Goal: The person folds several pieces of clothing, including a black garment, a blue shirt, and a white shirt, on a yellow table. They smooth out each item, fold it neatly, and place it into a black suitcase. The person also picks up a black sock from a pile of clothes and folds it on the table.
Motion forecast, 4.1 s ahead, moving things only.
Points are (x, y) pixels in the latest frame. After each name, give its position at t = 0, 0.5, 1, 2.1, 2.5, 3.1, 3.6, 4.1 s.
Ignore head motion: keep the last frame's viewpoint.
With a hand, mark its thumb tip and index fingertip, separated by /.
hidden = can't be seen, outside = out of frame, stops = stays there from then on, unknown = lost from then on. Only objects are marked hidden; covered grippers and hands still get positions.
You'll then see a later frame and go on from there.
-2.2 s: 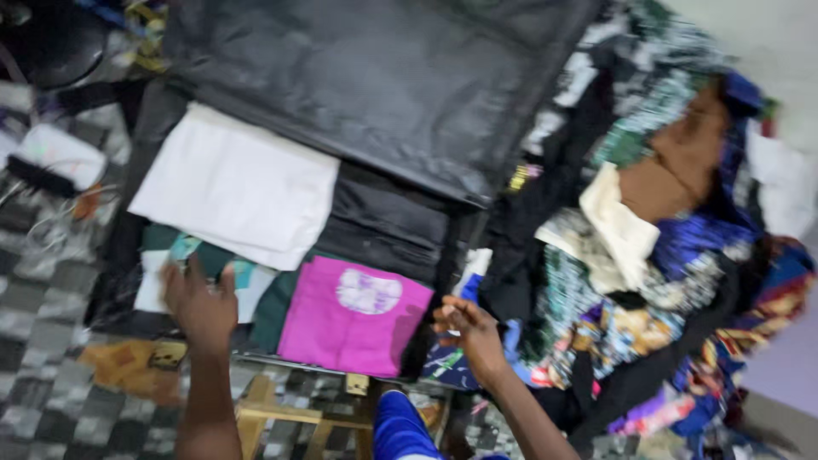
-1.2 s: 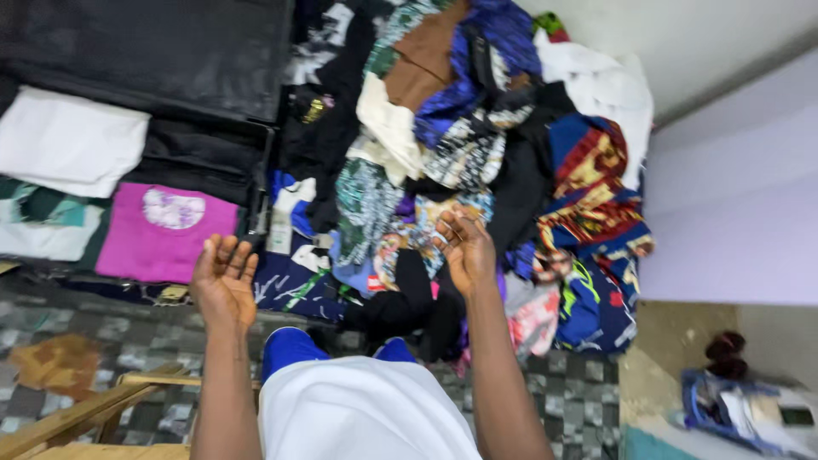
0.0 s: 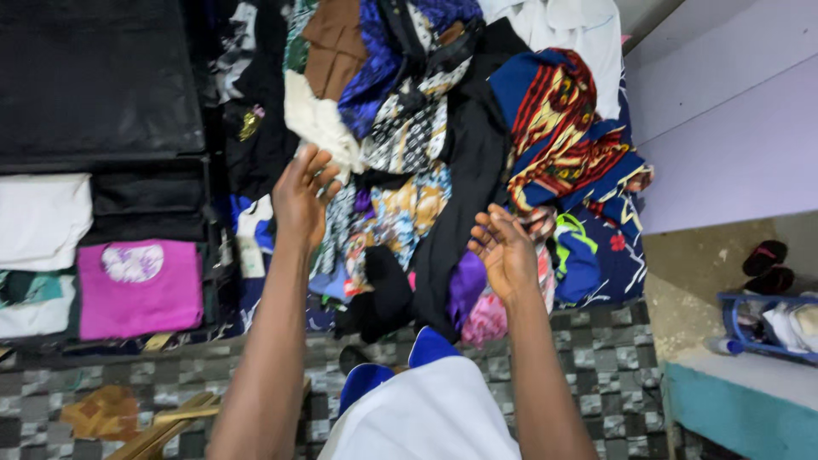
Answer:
black trousers: (468, 172) (468, 172) (451, 187) outside outside outside outside outside
blue patterned garment: (377, 64) (399, 31) (388, 103) stops
black and white patterned garment: (412, 121) (418, 101) (384, 156) (440, 228) stops
left hand: (302, 155)/(315, 150) (393, 154)/(393, 126) (390, 227)/(386, 226) outside outside outside outside outside
right hand: (496, 221)/(491, 211) (489, 176)/(493, 175) (432, 248)/(432, 242) outside outside outside outside outside

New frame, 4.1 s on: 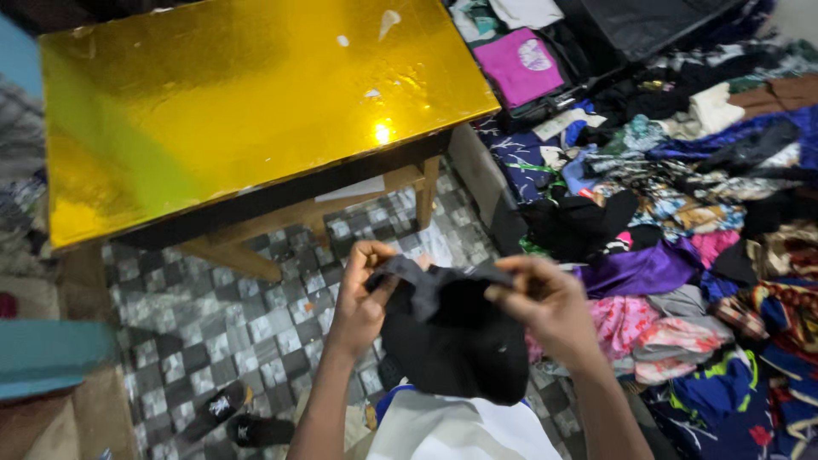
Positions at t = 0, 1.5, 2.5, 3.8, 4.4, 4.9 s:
black trousers: (450, 332) (558, 344) (441, 276) outside (256, 69) (243, 88)
left hand: (400, 274)/(393, 256) (541, 313)/(531, 283) (398, 275)/(372, 254) (144, 86)/(163, 98) (102, 186)/(109, 202) (73, 171)/(29, 171)
right hand: (506, 293)/(503, 269) (532, 284)/(537, 277) (555, 220)/(551, 218) outside (361, 44)/(369, 20) (421, 64)/(431, 43)

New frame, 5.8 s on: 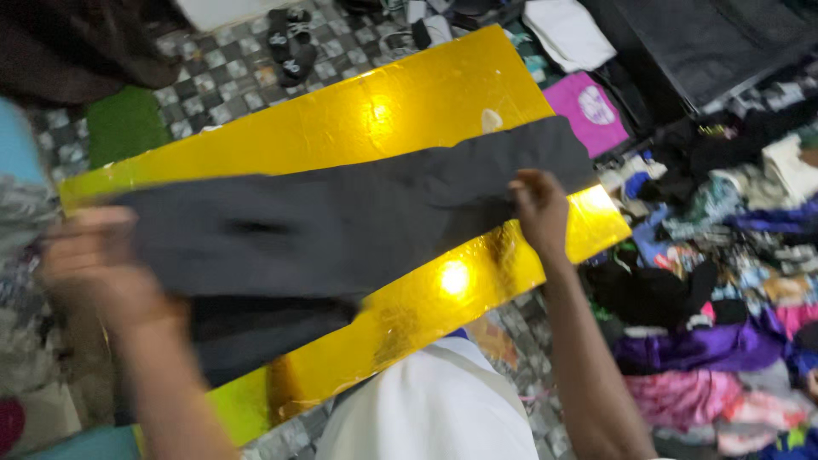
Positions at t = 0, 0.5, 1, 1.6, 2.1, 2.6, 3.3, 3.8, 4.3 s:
black trousers: (332, 236) (348, 223) (391, 212) (363, 220) (345, 230) (332, 247) (280, 261) (289, 251) (312, 230)
left hand: (141, 221)/(146, 213) (360, 220)/(324, 200) (388, 196)/(350, 177) (410, 204)/(363, 175) (452, 225)/(406, 191) (301, 276)/(265, 269) (208, 331)/(185, 319) (215, 235)/(199, 216) (228, 237)/(226, 212)
right hand: (514, 183)/(519, 174) (555, 117)/(563, 103) (625, 107)/(625, 102) (599, 134)/(604, 110) (511, 176)/(524, 135) (521, 174)/(531, 138) (278, 359)/(261, 338) (267, 362)/(246, 349) (287, 333)/(267, 327)

